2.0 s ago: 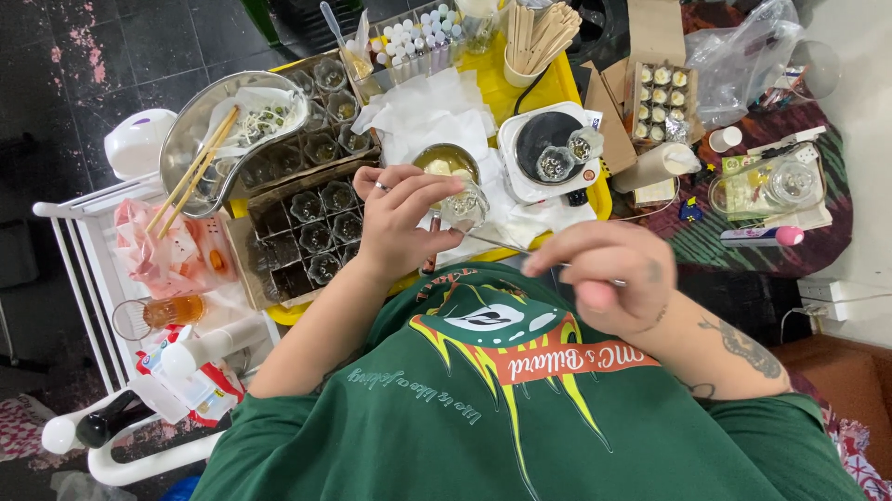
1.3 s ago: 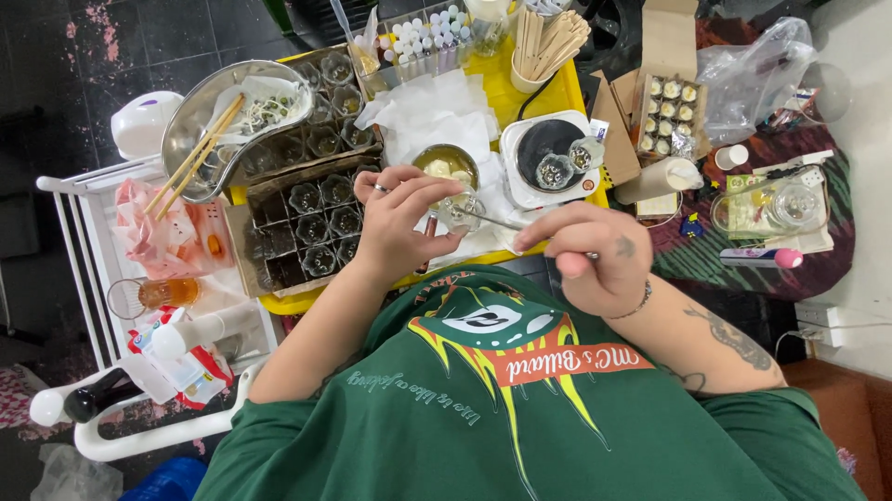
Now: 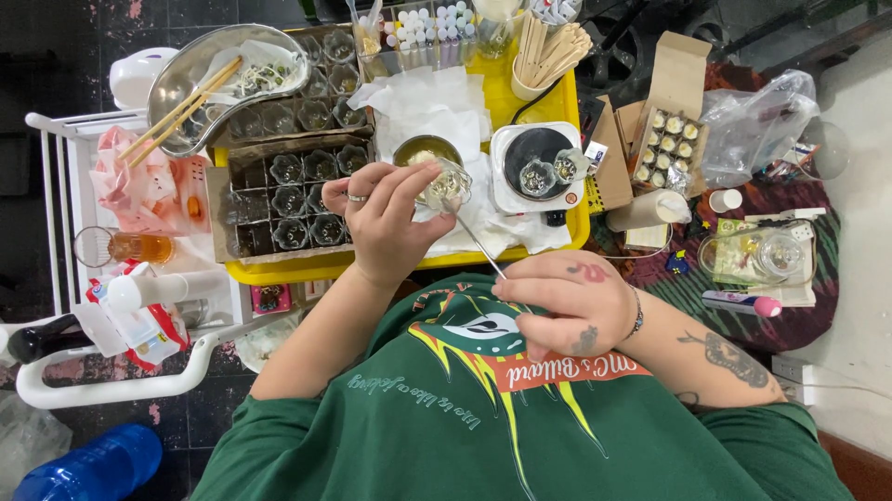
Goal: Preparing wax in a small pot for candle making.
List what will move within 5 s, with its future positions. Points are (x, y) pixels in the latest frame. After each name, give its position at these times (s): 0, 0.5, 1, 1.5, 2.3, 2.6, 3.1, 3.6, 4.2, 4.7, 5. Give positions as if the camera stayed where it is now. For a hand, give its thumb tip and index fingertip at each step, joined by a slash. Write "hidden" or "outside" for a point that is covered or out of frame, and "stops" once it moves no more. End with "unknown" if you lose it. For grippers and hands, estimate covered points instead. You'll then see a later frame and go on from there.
thin metal stirring rod: (488, 259) (492, 261) (498, 247) (478, 235) (476, 224) (477, 177) (489, 171) (491, 171) stops
left hand: (451, 205)/(435, 171) (452, 210)/(444, 173) (459, 201)/(446, 171) (448, 196)/(440, 162) (428, 208)/(429, 161) (398, 186)/(405, 161) (427, 145)/(428, 142) (426, 146)/(430, 141) (434, 141)/(430, 144) (440, 142)/(431, 143) (396, 175)/(402, 147)
right hand: (513, 358)/(524, 317) (525, 371)/(528, 331) (513, 341)/(523, 303) (493, 331)/(502, 290) (500, 274)/(507, 267) (524, 188)/(514, 190) (531, 178)/(521, 178) (537, 170)/(527, 172) (543, 175)/(535, 175) (549, 169)/(528, 171) (557, 173)/(538, 173)

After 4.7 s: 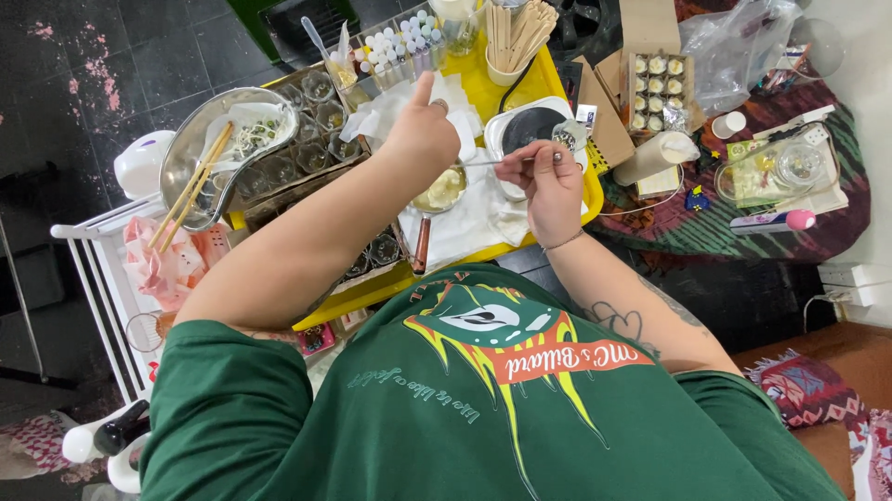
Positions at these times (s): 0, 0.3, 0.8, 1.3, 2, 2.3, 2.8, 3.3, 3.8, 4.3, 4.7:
thin metal stirring rod: (496, 163) (497, 165) (476, 181) (482, 181) (523, 187) (627, 148) (677, 167) (667, 164) (663, 168) (572, 186) (523, 195)
small faceted glass candle cup: hidden hidden (245, 245) (265, 232) (281, 227) stops
small faceted glass candle cup: (541, 162) (541, 162) (541, 162) (541, 162) (541, 162) (541, 162) (552, 161) (544, 162) (538, 167) (481, 197) (454, 202)
left hand: (434, 151)/(426, 154) (401, 194)/(400, 165) (275, 248)/(238, 236) (289, 237)/(251, 227) (398, 213)/(384, 185) (513, 212)/(495, 167) (565, 182)/(526, 145) (550, 187)/(526, 156) (543, 190)/(528, 156) (488, 216)/(477, 185) (459, 222)/(445, 189)
right hand: (546, 148)/(527, 154) (556, 149)/(537, 154) (532, 159)/(515, 167) (533, 169)/(517, 176) (581, 189)/(561, 193) (725, 158)/(693, 151) (770, 186)/(738, 176) (760, 178)/(726, 172) (753, 178)/(716, 174) (630, 195)/(609, 193) (570, 203)/(562, 205)

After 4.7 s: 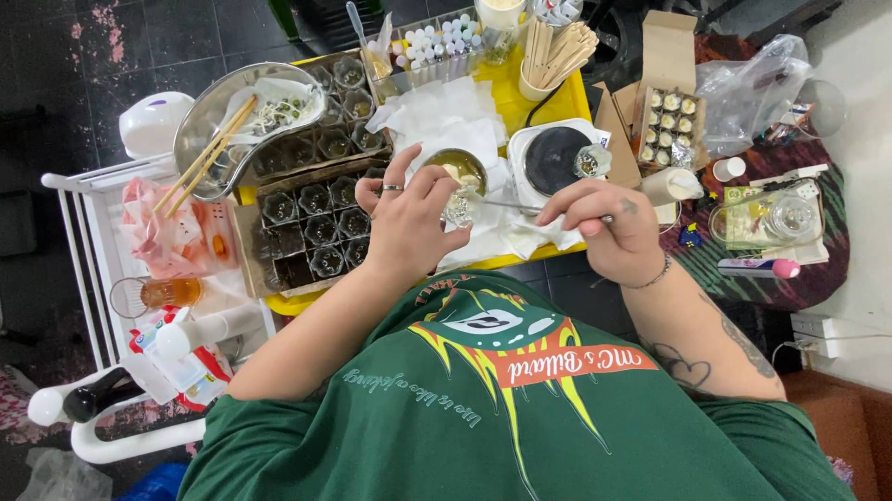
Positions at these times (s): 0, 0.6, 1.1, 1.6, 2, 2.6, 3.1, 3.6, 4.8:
thin metal stirring rod: (532, 209) (500, 226) (491, 215) (492, 214) (500, 203) (516, 183) (518, 183) (521, 183) (528, 182)
small faceted glass candle cup: (461, 207) (446, 211) (440, 212) (440, 216) (440, 210) hidden hidden hidden hidden
left hand: (462, 227)/(453, 193) (453, 229)/(439, 194) (451, 229)/(431, 196) (448, 235)/(431, 201) (449, 231)/(431, 199) (441, 201)/(433, 171) (448, 202)/(434, 171) (447, 202)/(440, 176) (418, 194)/(394, 169)
right hand: (578, 222)/(569, 224) (526, 241)/(524, 246) (524, 216)/(519, 225) (527, 215)/(522, 224) (549, 203)/(535, 209) (575, 180)/(556, 186) (578, 177)/(556, 182) (584, 175)/(562, 180) (592, 181)/(577, 183)

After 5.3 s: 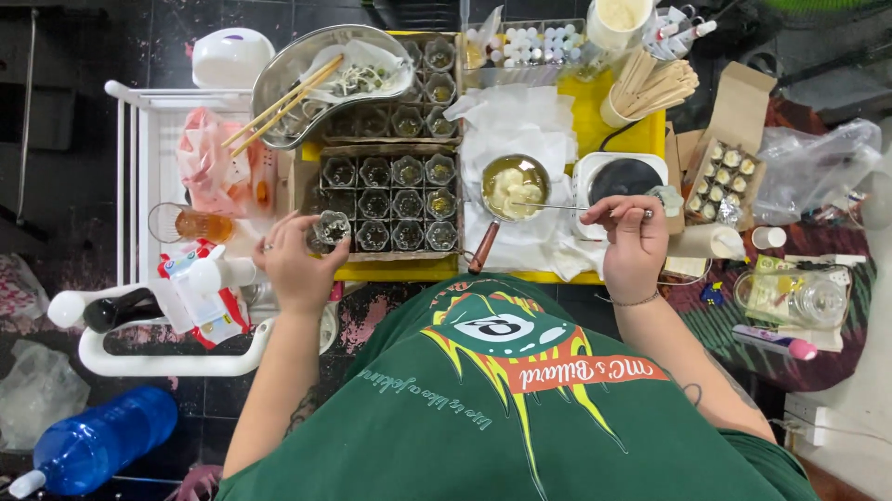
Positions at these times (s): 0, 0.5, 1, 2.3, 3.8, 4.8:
thin metal stirring rod: (574, 207) (581, 207) (688, 252) (777, 304) hidden hidden
small faceted glass candle cup: (330, 230) (366, 240) stops
small faceted glass candle cup: (665, 200) (665, 200) (665, 200) (659, 215) (560, 246) (562, 245)
left hand: (349, 241)/(316, 220) (346, 250)/(307, 227) (505, 204)/(493, 161) (649, 238)/(652, 199) (547, 269)/(544, 235) (546, 266)/(543, 233)
right hand: (634, 209)/(619, 211) (646, 213)/(629, 214) (763, 300)/(739, 287) (846, 382)/(822, 362) (632, 254)/(662, 258) (636, 253)/(663, 256)

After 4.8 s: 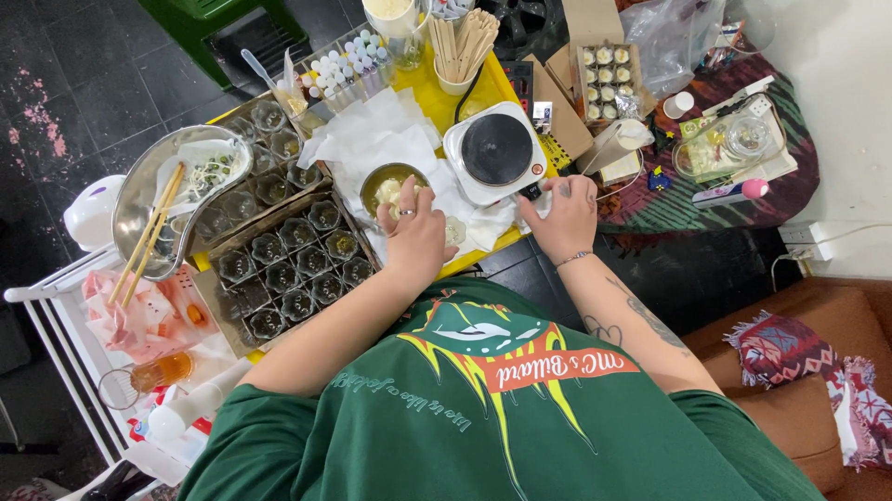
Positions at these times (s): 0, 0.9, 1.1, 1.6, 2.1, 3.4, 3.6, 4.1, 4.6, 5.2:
thin metal stirring rod: hidden (623, 186) (597, 174) (535, 220) (466, 218) (474, 217) (477, 215) (483, 196) (487, 186) (485, 174)
small faceted glass candle cup: (453, 231) (460, 215) (447, 212) (418, 233) (408, 249) (409, 246) (411, 246) (424, 249) (431, 238) (435, 234)
left hand: (452, 255)/(432, 228) (466, 240)/(448, 203) (456, 234)/(436, 197) (433, 255)/(413, 221) (427, 265)/(410, 229) (427, 270)/(407, 231) (427, 271)/(409, 232) (433, 270)/(416, 237) (444, 259)/(424, 227) (449, 255)/(424, 225)
right hand: (522, 201)/(546, 191) (619, 200)/(632, 192) (621, 199)/(641, 202) (599, 199)/(613, 196) (506, 195)/(506, 205) (522, 198)/(519, 204) (528, 196)/(525, 202) (531, 159)/(530, 167) (526, 144)/(524, 152) (534, 131)/(527, 137)

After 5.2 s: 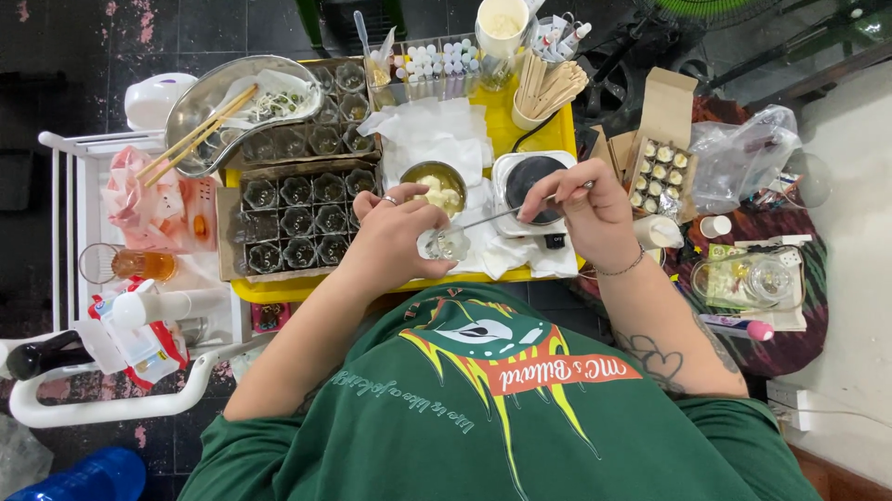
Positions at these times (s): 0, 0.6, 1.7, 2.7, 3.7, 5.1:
thin metal stirring rod: (513, 210) (509, 225) (515, 218) (525, 230) (531, 226) (516, 253)
small faceted glass candle cup: (445, 244) (443, 244) (437, 244) (446, 230) (441, 225) (449, 223)
left hand: (448, 268)/(438, 231) (446, 268)/(437, 233) (443, 265)/(433, 231) (450, 248)/(434, 216) (447, 241)/(429, 217) (458, 239)/(435, 213)
right hand: (572, 191)/(564, 193) (553, 199)/(554, 209) (573, 192)/(565, 194) (588, 231)/(582, 228) (599, 246)/(593, 232) (562, 282)/(563, 274)

